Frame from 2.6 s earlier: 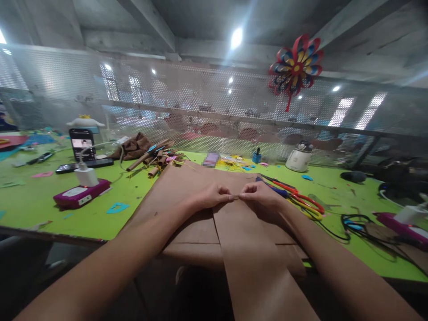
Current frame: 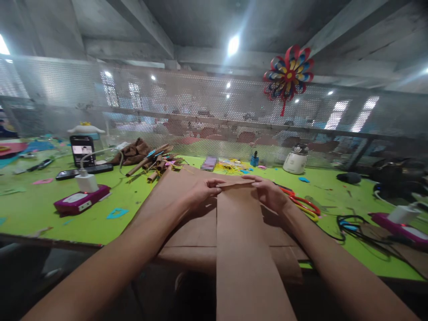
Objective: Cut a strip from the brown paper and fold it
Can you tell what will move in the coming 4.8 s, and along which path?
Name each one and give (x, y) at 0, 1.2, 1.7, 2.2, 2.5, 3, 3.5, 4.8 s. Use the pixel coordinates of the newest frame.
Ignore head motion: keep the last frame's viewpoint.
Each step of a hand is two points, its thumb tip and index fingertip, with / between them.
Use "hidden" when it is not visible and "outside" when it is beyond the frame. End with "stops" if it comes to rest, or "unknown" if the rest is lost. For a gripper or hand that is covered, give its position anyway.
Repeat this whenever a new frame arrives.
long brown paper strip: (243, 250) (259, 244) (249, 270) (240, 277) (247, 279) (248, 280) (249, 285) (249, 284)
right hand: (253, 186)/(243, 178) (242, 192)/(245, 197) (235, 205)/(241, 210) (236, 207)/(234, 208) (234, 207)/(231, 208) (234, 208)/(233, 211) (236, 209)/(236, 213) (231, 208)/(228, 210)

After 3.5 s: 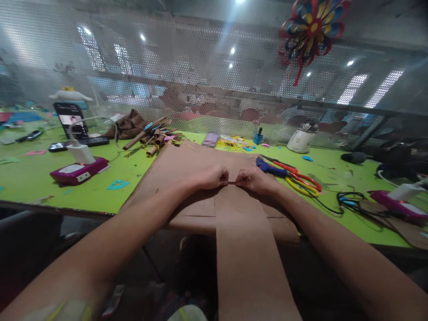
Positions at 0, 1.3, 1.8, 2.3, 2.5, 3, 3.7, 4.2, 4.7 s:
long brown paper strip: (246, 248) (246, 247) (245, 249) (245, 249) (245, 251) (246, 247) (237, 237) stops
left hand: (225, 184)/(225, 186) (226, 185)/(227, 186) (226, 182)/(224, 185) (218, 185)/(218, 186) (214, 185)/(216, 185) (218, 185)/(221, 185) (231, 180)/(220, 185) (234, 181)/(227, 187) (234, 182)/(228, 188)
right hand: (237, 184)/(236, 188) (232, 183)/(229, 185) (236, 184)/(237, 187) (246, 185)/(247, 187) (249, 185)/(250, 187) (251, 186)/(251, 189) (248, 182)/(243, 178) (235, 180)/(244, 187) (239, 179)/(247, 187)

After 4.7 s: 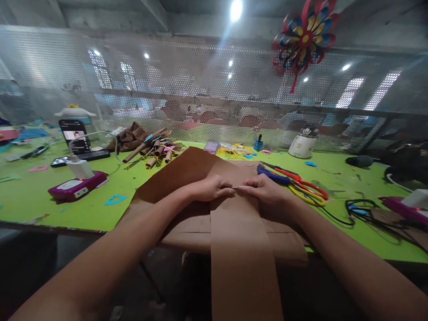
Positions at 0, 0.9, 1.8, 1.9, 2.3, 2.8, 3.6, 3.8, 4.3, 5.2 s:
long brown paper strip: (241, 252) (248, 251) (248, 248) (244, 248) (246, 248) (249, 249) (247, 250) (249, 251) (253, 250) (256, 250)
left hand: (235, 194)/(228, 199) (233, 189)/(231, 192) (232, 188)/(233, 183) (233, 186)/(234, 179) (234, 189)/(231, 190) (233, 187)/(228, 190) (231, 188)/(224, 188) (232, 187)/(226, 190) (232, 186)/(222, 189) (225, 189)/(218, 187)
right hand: (240, 190)/(249, 199) (243, 184)/(252, 191) (245, 180)/(239, 180) (245, 179)/(239, 178) (243, 183)/(239, 183) (240, 191)/(235, 186) (242, 186)/(247, 188) (242, 184)/(247, 187) (242, 183)/(249, 185) (244, 182)/(250, 183)

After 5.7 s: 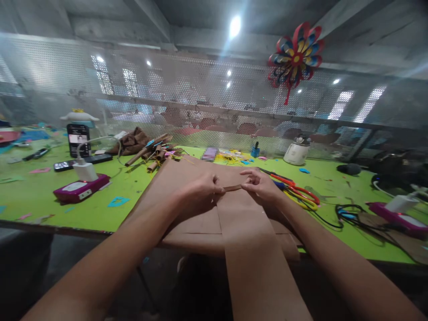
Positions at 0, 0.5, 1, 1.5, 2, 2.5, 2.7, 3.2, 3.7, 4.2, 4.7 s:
long brown paper strip: (253, 251) (253, 252) (253, 252) (243, 252) (241, 252) (245, 252) (244, 253) (242, 252) (245, 249) (248, 250) (239, 241)
left hand: (224, 193)/(217, 190) (224, 192)/(222, 186) (229, 193)/(224, 196) (232, 191)/(224, 196) (234, 190)/(222, 194) (230, 194)/(227, 198) (230, 194)/(223, 198) (226, 190)/(221, 195) (219, 192)/(226, 190) (231, 199)/(234, 197) (228, 184)/(229, 183)
right hand: (242, 187)/(241, 178) (242, 186)/(241, 181) (241, 187)/(241, 184) (238, 188)/(237, 185) (237, 190)/(236, 188) (238, 189)/(248, 197) (241, 187)/(253, 196) (244, 188)/(251, 194) (250, 179)/(242, 177) (243, 199)/(233, 193) (253, 173)/(252, 172)

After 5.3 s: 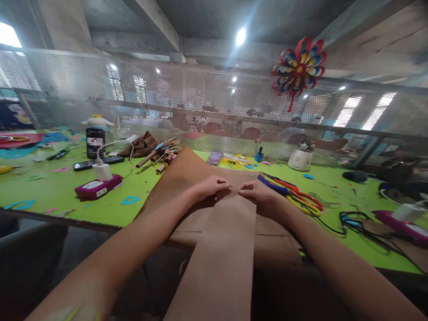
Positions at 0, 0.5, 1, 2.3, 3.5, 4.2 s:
long brown paper strip: (223, 252) (231, 252) (230, 255) (225, 261) (227, 258) (230, 248)
left hand: (232, 184)/(232, 189) (224, 188)/(224, 185) (227, 191)/(227, 195) (219, 192)/(221, 194) (214, 190)/(223, 190) (228, 187)/(219, 193)

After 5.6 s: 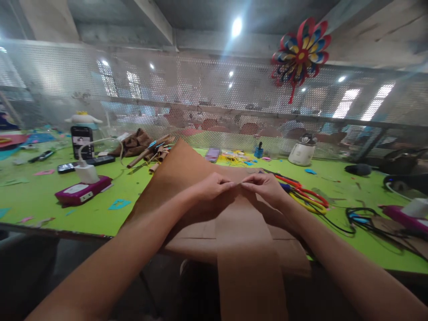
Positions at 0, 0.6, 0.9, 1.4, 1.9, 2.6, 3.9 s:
long brown paper strip: (245, 250) (248, 250) (249, 251) (248, 251) (248, 252) (251, 244) (266, 244)
right hand: (243, 186)/(242, 188) (242, 188)/(241, 189) (244, 187)/(244, 190) (241, 189)/(240, 192) (240, 187)/(243, 193) (241, 183)/(243, 187) (251, 176)/(251, 180)

